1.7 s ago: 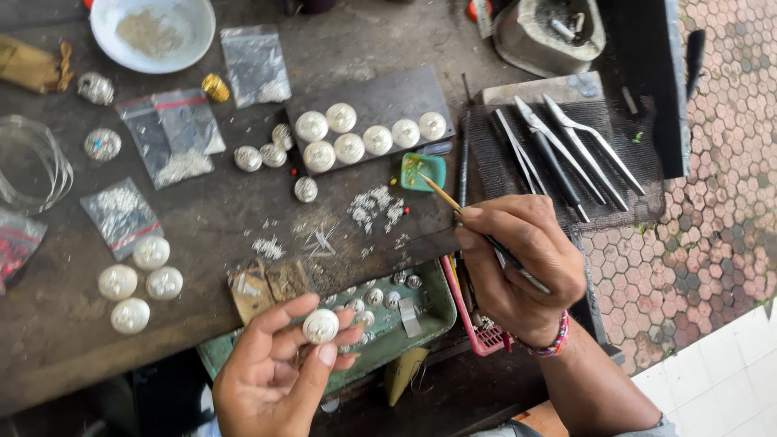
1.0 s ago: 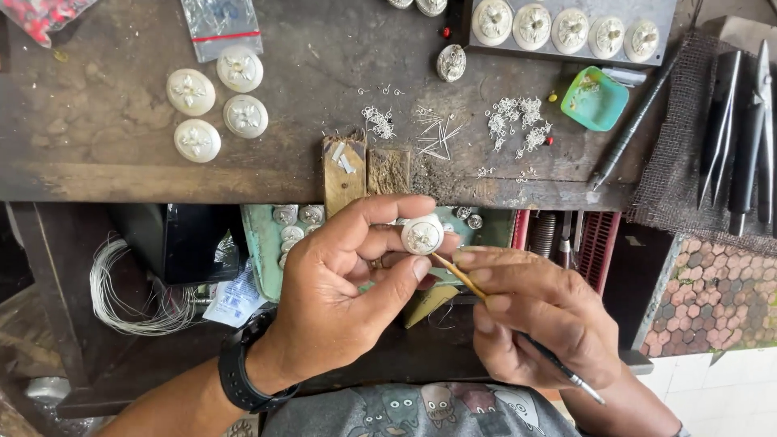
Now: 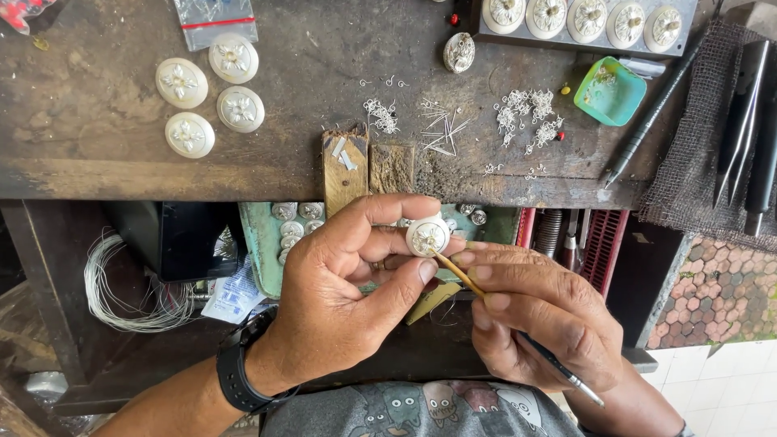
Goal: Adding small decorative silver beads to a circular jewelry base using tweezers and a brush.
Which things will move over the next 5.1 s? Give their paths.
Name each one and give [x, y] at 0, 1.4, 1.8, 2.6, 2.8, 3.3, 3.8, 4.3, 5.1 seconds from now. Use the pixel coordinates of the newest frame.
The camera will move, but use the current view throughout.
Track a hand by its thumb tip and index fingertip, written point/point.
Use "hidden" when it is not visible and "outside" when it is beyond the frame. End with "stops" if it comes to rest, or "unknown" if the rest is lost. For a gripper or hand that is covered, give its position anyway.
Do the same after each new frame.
round ornate silver jewelry base: [427, 237] [427, 238] [427, 237] [441, 234] [448, 238] [448, 233] [444, 233] [444, 233] [435, 231]
thin brush with black and wooden handle: [517, 328] [515, 330] [508, 331] outside outside [752, 231] [663, 199] [654, 196] [575, 299]
long metal tweezers: [744, 124] [744, 124] [744, 124] [744, 124] [744, 124] [714, 257] [619, 214] [613, 212] [565, 325]
left hand: [432, 265]/[437, 208] [434, 268]/[434, 210] [437, 267]/[434, 210] [453, 263]/[443, 206] [459, 270]/[450, 208] [462, 257]/[449, 205] [460, 253]/[447, 204] [457, 254]/[446, 202] [446, 260]/[436, 207]
right hand: [485, 316]/[492, 304] [491, 316]/[490, 305] [483, 323]/[482, 317] outside outside [677, 218]/[729, 204] [619, 179]/[639, 172] [617, 177]/[628, 172] [526, 303]/[532, 300]

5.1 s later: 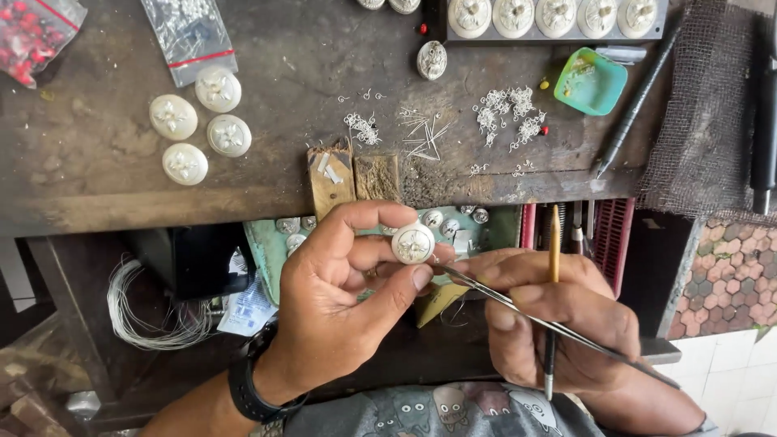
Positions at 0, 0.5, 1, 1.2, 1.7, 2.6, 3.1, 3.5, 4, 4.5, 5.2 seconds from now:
thin brush with black and wooden handle: [552, 302] [531, 303] [528, 301] [527, 300] [533, 298] [531, 297] [530, 299] [536, 294] [528, 294] [531, 295] [536, 294]
long metal tweezers: [555, 327] [534, 327] [530, 324] [529, 324] [536, 320] [535, 323] [534, 322] [538, 311] stops
right hand: [505, 309]/[513, 304] [485, 308]/[501, 301] [479, 307]/[494, 301] [480, 308]/[496, 300] [488, 301]/[503, 299] [488, 301]/[501, 296] [486, 306]/[498, 297] [491, 298]/[502, 292] [487, 300]/[502, 289] [488, 300]/[502, 292] [493, 298]/[503, 292]

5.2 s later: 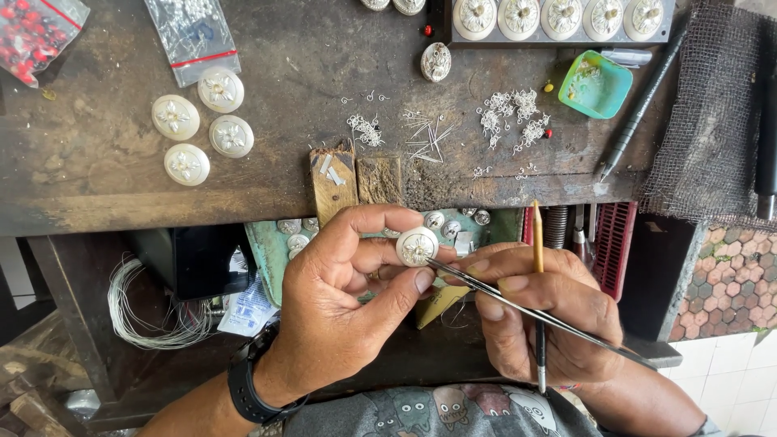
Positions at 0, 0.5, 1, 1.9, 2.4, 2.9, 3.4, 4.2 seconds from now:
thin brush with black and wooden handle: [539, 296] [645, 304] [663, 293] [537, 182] [478, 129] [507, 145] [573, 306] [571, 309]
long metal tweezers: [540, 314] [648, 326] [669, 310] [522, 175] [459, 111] [495, 133] [572, 315] [571, 321]
tiny silver wire loop: [382, 97] [382, 97] [382, 97] [382, 97] [382, 97] [395, 113] [442, 274] [436, 268]
right hand: [496, 300]/[506, 294] [585, 287]/[632, 294] [630, 289]/[634, 282] [490, 168]/[506, 154] [430, 107]/[435, 96] [462, 134]/[474, 126] [539, 303]/[551, 300] [523, 314]/[532, 305]

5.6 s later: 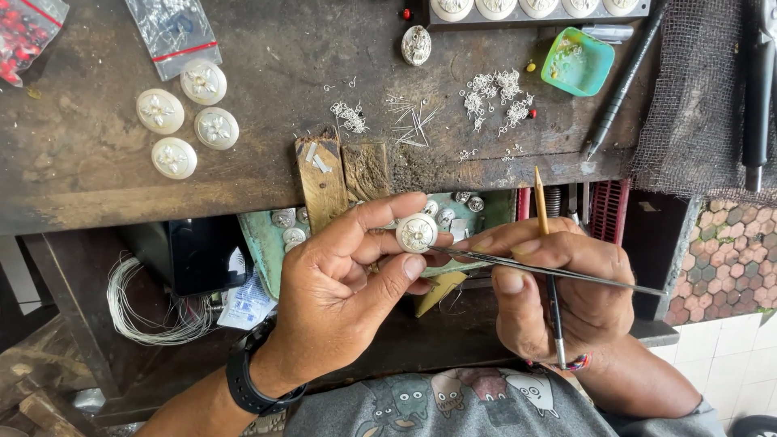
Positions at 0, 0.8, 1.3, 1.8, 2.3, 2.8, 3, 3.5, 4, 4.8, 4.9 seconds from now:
thin brush with black and wooden handle: [549, 268] [542, 267] [544, 269] [538, 271] [540, 270] [539, 270] [538, 269] [535, 269] stops
long metal tweezers: [545, 269] [539, 269] [542, 274] [536, 274] [536, 274] [538, 275] [537, 274] [534, 276] [533, 274] [529, 271] [528, 270]
right hand: [511, 266]/[529, 257] [497, 264]/[499, 274] [501, 268]/[505, 271] [493, 270]/[497, 275] [497, 269]/[504, 271] [494, 270]/[497, 276] [495, 270]/[501, 272] [493, 270]/[496, 276] [492, 270]/[496, 275] [486, 269]/[488, 277] [485, 269]/[487, 277]

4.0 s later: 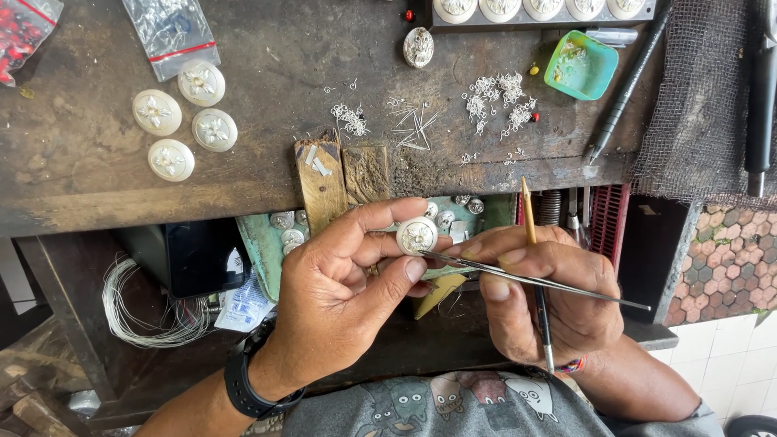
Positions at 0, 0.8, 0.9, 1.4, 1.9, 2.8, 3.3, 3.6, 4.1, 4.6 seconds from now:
round ornate silver jewelry base: [416, 235] [415, 235] [415, 235] [415, 237] [411, 244] [346, 251] [400, 241] [404, 237] [400, 242] [401, 244]
thin brush with black and wooden handle: [537, 274] [533, 272] [533, 272] [531, 275] [587, 272] [671, 345] outside outside [747, 168] [680, 133]
long metal tweezers: [535, 280] [532, 278] [531, 277] [529, 280] [587, 270] [633, 273] outside [735, 83] stops
left hand: [421, 263]/[425, 208] [422, 261]/[424, 208] [422, 260]/[424, 208] [421, 262]/[423, 209] [419, 272]/[417, 215] [356, 291]/[346, 199] [395, 275]/[393, 211] [408, 273]/[401, 203] [417, 260]/[404, 204] [415, 271]/[403, 215]
right hand: [494, 277]/[498, 282] [488, 276]/[489, 283] [487, 275]/[489, 283] [486, 277]/[486, 284] [549, 272]/[578, 262] [629, 323]/[661, 325] outside outside [742, 112]/outside [664, 106]/[670, 92]

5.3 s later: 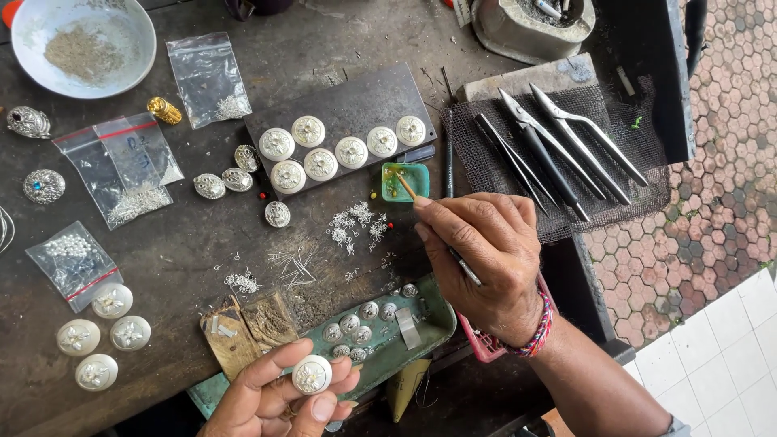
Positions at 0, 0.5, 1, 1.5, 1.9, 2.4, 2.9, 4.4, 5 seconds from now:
round ornate silver jewelry base: [312, 374] [304, 375] [274, 391] [278, 399] [283, 397] stops
thin brush with black and wooden handle: [438, 228] [452, 248] [416, 422] outside outside outside outside outside outside
left hand: [327, 395]/[308, 346] [327, 392]/[305, 339] [289, 420]/[276, 359] [291, 423]/[279, 366] [295, 421]/[284, 367] [299, 419]/[285, 367] [300, 417]/[286, 366] [298, 422]/[287, 366] [296, 422]/[286, 364]
right hand: [423, 217]/[417, 207] [434, 241]/[436, 226] [391, 413]/[394, 403] outside/[346, 435] outside/[342, 430] outside/[345, 434] outside/[345, 435] outside outside

